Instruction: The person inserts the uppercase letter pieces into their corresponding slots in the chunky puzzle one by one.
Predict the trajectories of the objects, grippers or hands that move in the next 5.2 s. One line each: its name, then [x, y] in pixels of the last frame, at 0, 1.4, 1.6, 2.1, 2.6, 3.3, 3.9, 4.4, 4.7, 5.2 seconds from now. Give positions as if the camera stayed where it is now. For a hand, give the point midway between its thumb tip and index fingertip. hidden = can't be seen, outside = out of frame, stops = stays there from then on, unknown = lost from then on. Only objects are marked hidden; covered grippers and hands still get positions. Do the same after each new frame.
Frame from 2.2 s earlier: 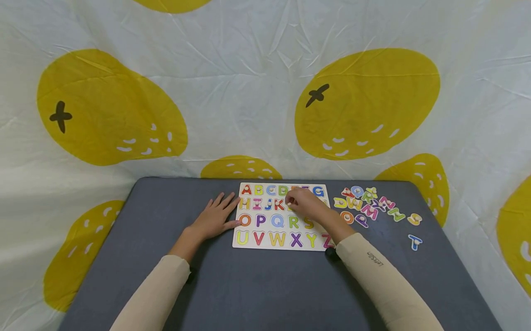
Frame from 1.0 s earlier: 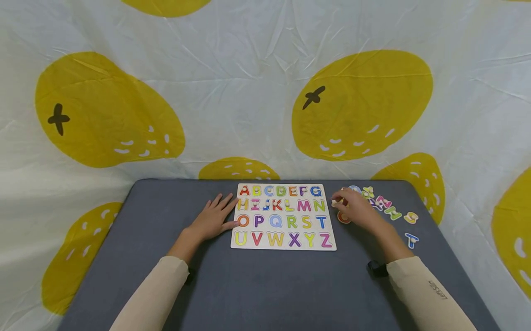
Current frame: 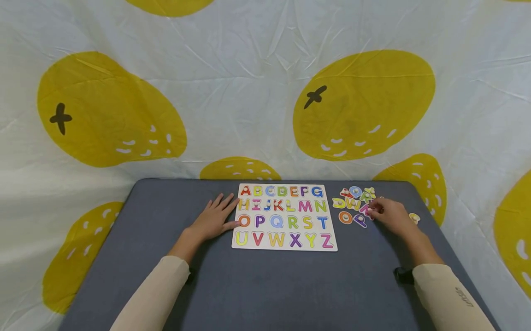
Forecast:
pink letter M piece: [367, 211] [316, 203] [308, 206] stops
green letter N piece: [394, 214] [394, 214] [394, 214] [394, 214] [394, 214] [394, 214] [391, 212] [392, 211] [391, 211] [371, 204]
right hand: [374, 212] [323, 204] [314, 205] [309, 206] [312, 204] [360, 207] [397, 215] [402, 214] [401, 214] [381, 208]

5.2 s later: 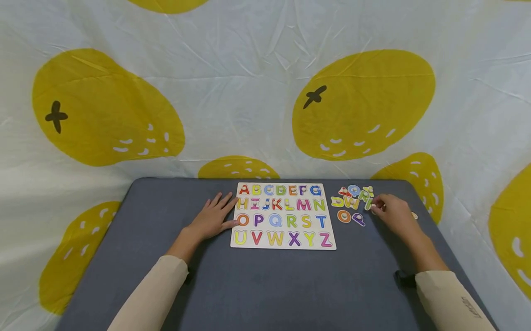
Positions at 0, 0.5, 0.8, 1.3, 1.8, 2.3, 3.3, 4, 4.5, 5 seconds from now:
green letter N piece: [369, 203] [340, 201] [326, 203] [319, 204] stops
orange letter O piece: [344, 216] [344, 216] [344, 216] hidden hidden hidden [343, 215] [323, 213] [289, 217] [255, 218]
right hand: [379, 208] [350, 203] [333, 204] [323, 206] [323, 206] [328, 205] [350, 216] [328, 215] [293, 219] [258, 219]

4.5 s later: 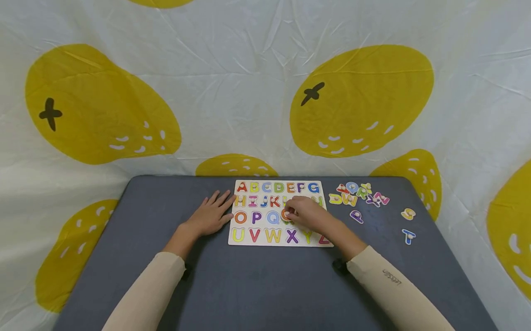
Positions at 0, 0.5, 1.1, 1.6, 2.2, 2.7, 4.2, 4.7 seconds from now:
orange letter O piece: [287, 214] [253, 216] [240, 217] stops
purple letter P piece: [356, 216] [356, 216] [356, 216] [356, 216] [356, 216] [356, 216] [349, 216] [325, 216]
right hand: [291, 216] [256, 217] [243, 217] [244, 217] [269, 210] [316, 211] [355, 215] [331, 216]

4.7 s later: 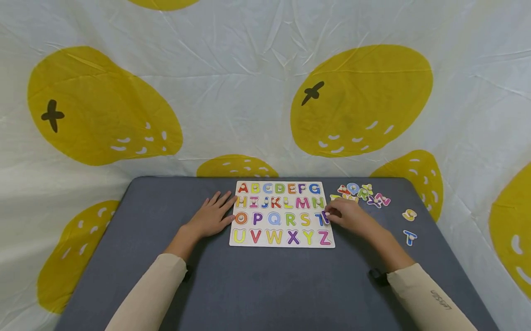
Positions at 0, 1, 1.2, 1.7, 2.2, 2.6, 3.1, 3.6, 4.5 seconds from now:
purple letter P piece: [326, 217] [268, 218] [260, 218] stops
right hand: [332, 217] [270, 219] [265, 218] [261, 218] [262, 216] [286, 207] [334, 201] [359, 187] [360, 186]

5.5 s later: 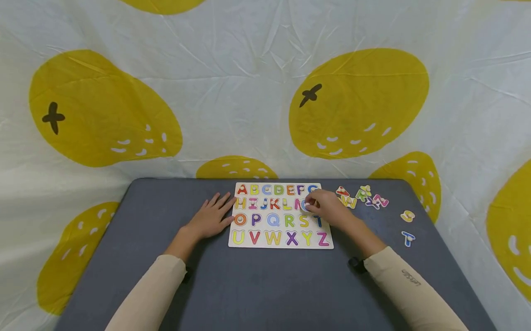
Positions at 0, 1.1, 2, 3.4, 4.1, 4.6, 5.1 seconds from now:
light blue letter Q piece: [307, 206] [273, 219] stops
green letter R piece: [363, 195] [363, 195] [363, 195] [361, 195] [360, 193] [354, 195] [335, 202]
right hand: [310, 207] [275, 221] [283, 215] [367, 194] [369, 195] [363, 195] [343, 202]

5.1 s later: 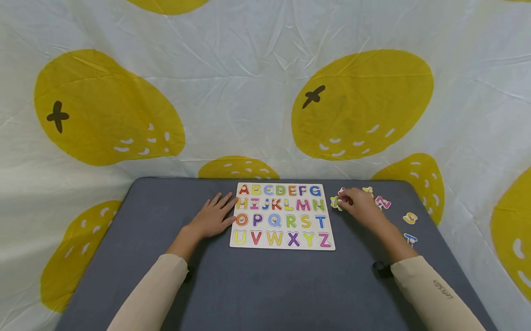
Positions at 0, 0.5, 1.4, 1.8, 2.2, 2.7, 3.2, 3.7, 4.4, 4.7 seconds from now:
green letter R piece: [337, 202] [312, 213] [291, 220] stops
yellow-orange letter S piece: [410, 218] [410, 218] [410, 218] [410, 218] [410, 218] [410, 218] [409, 218] [409, 217] [404, 214] [392, 210]
right hand: [345, 203] [316, 213] [293, 222] [297, 220] [317, 217] [351, 216] [395, 212] [417, 217] [414, 215] [400, 210]

